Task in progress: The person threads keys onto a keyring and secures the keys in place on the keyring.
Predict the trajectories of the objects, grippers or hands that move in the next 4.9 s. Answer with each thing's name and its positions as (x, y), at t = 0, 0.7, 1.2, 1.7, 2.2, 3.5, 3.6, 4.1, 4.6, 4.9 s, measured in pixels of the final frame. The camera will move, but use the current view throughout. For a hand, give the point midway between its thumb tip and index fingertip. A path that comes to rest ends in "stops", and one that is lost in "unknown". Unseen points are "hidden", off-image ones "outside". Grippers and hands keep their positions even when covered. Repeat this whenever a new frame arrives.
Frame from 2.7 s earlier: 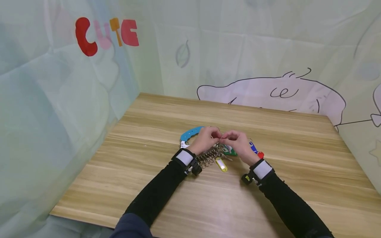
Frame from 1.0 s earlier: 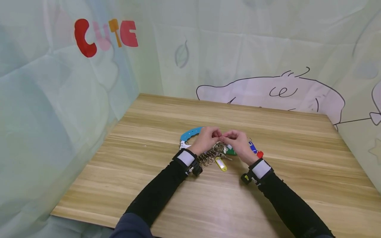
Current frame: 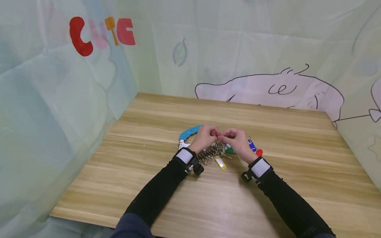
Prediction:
key with blue tag: hidden hidden hidden hidden hidden hidden hidden (246, 149) (244, 150) (244, 141)
left hand: (211, 137) (212, 137) (212, 137) (211, 137) (210, 137) (214, 142) (214, 142) (217, 142) stops
right hand: (213, 137) (213, 136) (213, 136) (212, 137) (213, 136) (223, 148) (226, 144) (240, 137) (238, 143) (234, 134)

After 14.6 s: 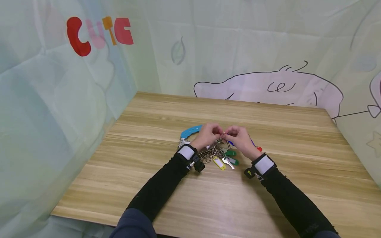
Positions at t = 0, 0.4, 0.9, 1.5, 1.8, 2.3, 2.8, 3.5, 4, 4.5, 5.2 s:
key with blue tag: (230, 143) (230, 143) (230, 144) (230, 144) (231, 144) (228, 140) (231, 136) (228, 154) stops
key with blue tag: (252, 142) (252, 142) (252, 142) (252, 142) hidden hidden hidden hidden (250, 142) (248, 142) (235, 141)
left hand: (214, 135) (213, 135) (214, 135) (214, 135) (213, 135) (211, 134) (211, 134) (213, 143) (214, 140) (213, 141) (215, 139)
right hand: (216, 135) (216, 135) (216, 135) (216, 135) (216, 135) (217, 139) (221, 134) (222, 137) (240, 135) (239, 133) (220, 134)

